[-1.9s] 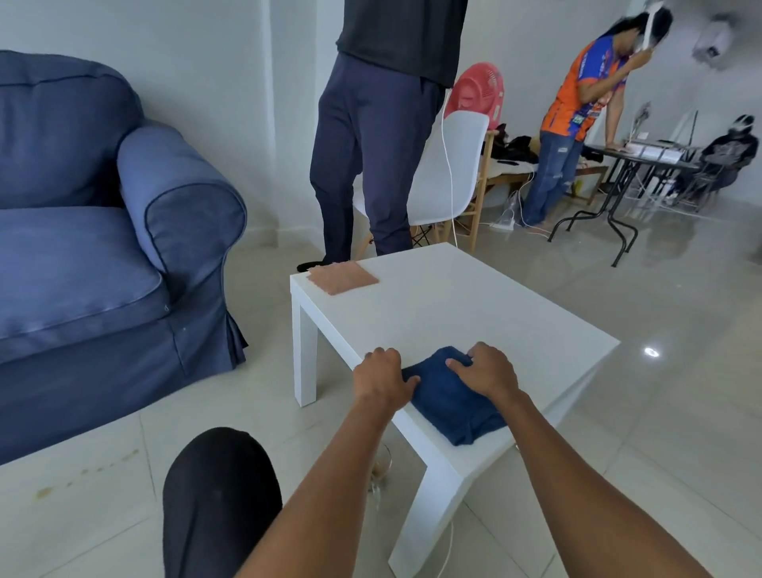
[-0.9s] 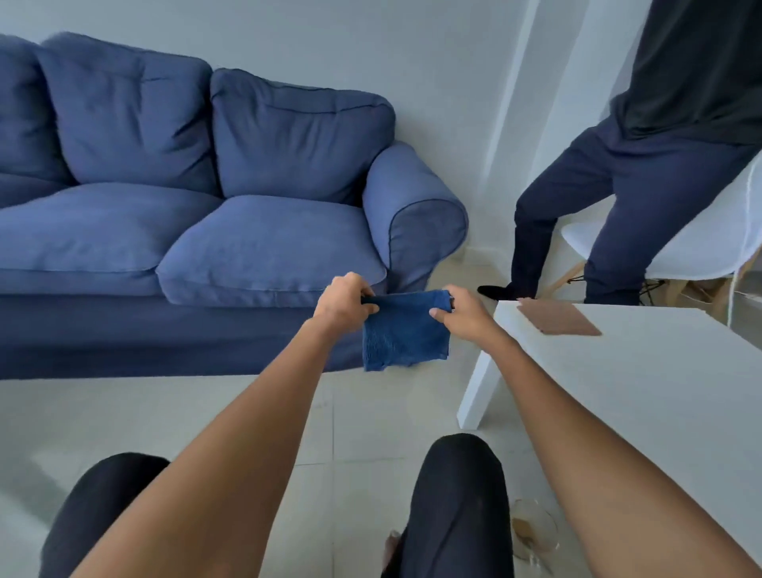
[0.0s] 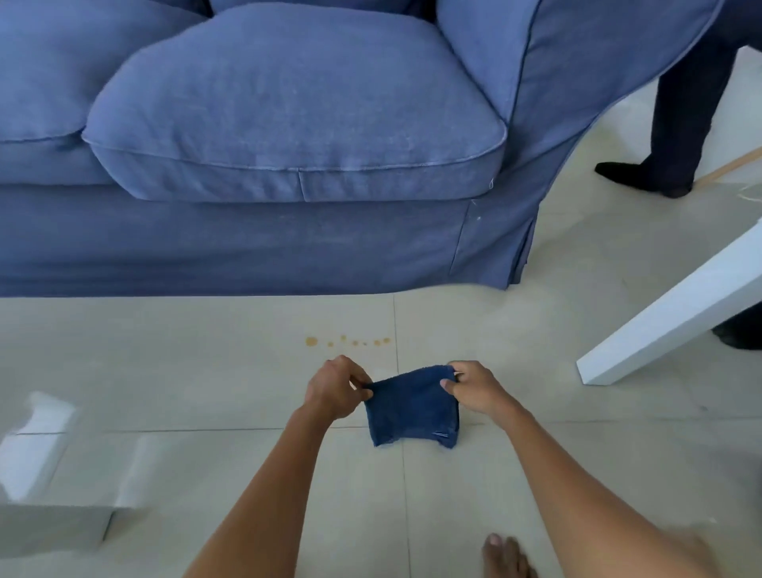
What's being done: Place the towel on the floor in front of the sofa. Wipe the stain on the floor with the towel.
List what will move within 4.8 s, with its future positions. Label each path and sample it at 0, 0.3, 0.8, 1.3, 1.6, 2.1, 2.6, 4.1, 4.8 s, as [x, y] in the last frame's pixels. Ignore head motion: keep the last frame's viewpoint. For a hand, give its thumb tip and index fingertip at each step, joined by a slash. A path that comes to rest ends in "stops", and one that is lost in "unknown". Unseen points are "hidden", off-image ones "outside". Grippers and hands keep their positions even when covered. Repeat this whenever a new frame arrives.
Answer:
folded blue towel: [412, 406] [416, 366] [407, 348] [415, 348] [409, 349] [406, 351] [399, 342] [383, 343] [380, 357]
left hand: [366, 390]/[370, 389] [372, 333]/[378, 330] [336, 329]/[316, 302] [309, 377]/[273, 344] [309, 376]/[270, 344] [309, 376]/[270, 345] [309, 376]/[269, 344] [309, 375]/[269, 343] [302, 379]/[264, 340]
right hand: [446, 386]/[451, 395] [446, 338]/[451, 342] [404, 328]/[418, 307] [384, 343]/[393, 316] [375, 349]/[386, 320] [377, 348]/[382, 322] [368, 342]/[376, 316] [353, 341]/[361, 315] [349, 355]/[356, 327]

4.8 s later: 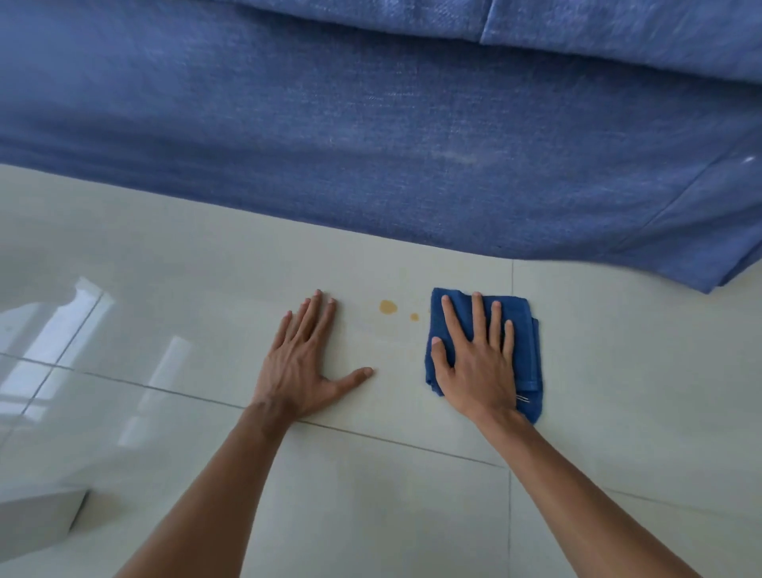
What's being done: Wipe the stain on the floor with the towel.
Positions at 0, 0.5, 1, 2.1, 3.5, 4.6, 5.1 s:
folded blue towel: [483, 352] [473, 337] [462, 324] [443, 327] [429, 307] [441, 325] [458, 328]
right hand: [441, 340]/[454, 301] [430, 332]/[440, 291] [417, 323]/[424, 283] [408, 343]/[394, 299] [389, 307]/[396, 270] [401, 321]/[411, 283] [421, 328]/[434, 290]

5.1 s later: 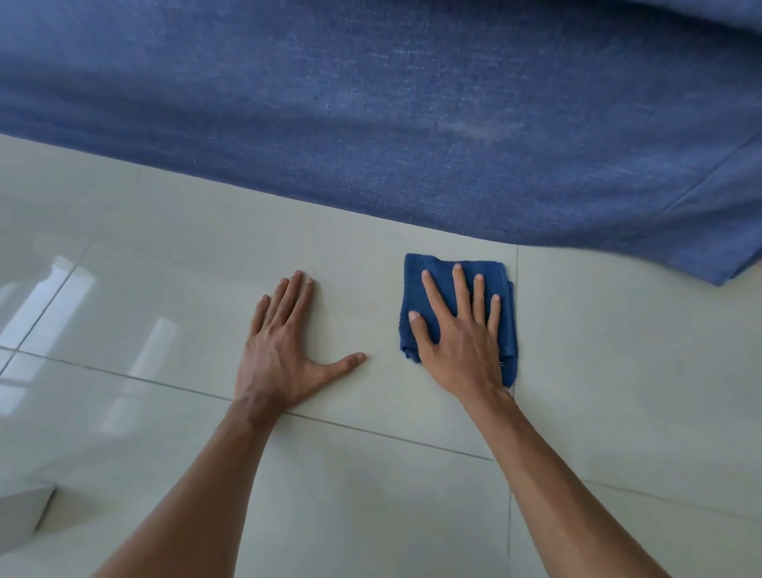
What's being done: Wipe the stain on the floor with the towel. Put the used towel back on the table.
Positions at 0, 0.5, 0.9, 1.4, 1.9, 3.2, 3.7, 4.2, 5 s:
folded blue towel: [458, 316] [488, 329] [495, 341] [499, 341] [499, 362] [428, 310] [428, 309] [452, 346] [446, 355]
left hand: [364, 351]/[306, 273] [364, 353]/[306, 273] [365, 353]/[307, 275] [363, 353]/[306, 276] [362, 354]/[304, 277] [363, 354]/[305, 276] [366, 354]/[307, 274] [365, 352]/[307, 275] [423, 311]/[409, 302]
right hand: [419, 315]/[434, 275] [447, 329]/[460, 289] [458, 340]/[474, 299] [458, 340]/[474, 299] [454, 361]/[472, 317] [385, 319]/[392, 276] [381, 317]/[392, 273] [409, 352]/[429, 304] [489, 325]/[520, 341]

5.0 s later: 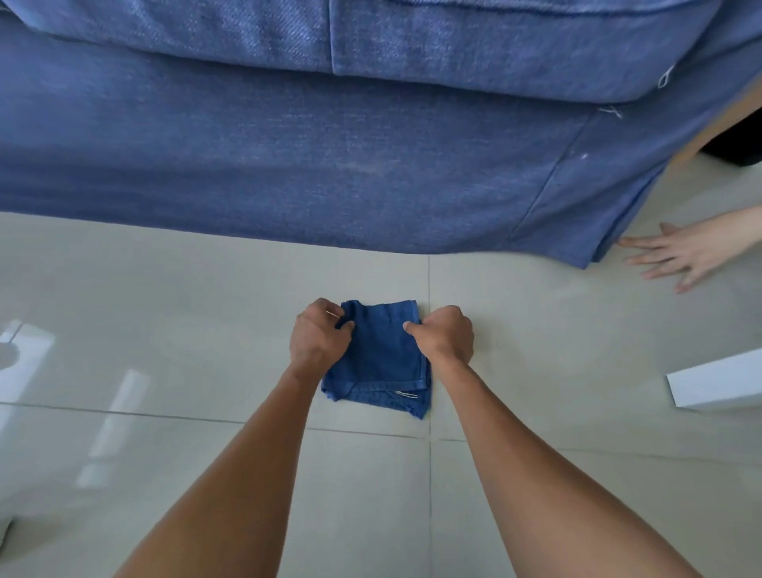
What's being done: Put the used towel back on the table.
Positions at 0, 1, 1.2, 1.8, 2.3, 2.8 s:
folded blue towel: [379, 356] [501, 217] outside hidden hidden hidden
left hand: [349, 320]/[338, 314] [414, 114]/[389, 150] unknown
right hand: [409, 325]/[431, 334] [636, 203]/[658, 222] outside unknown

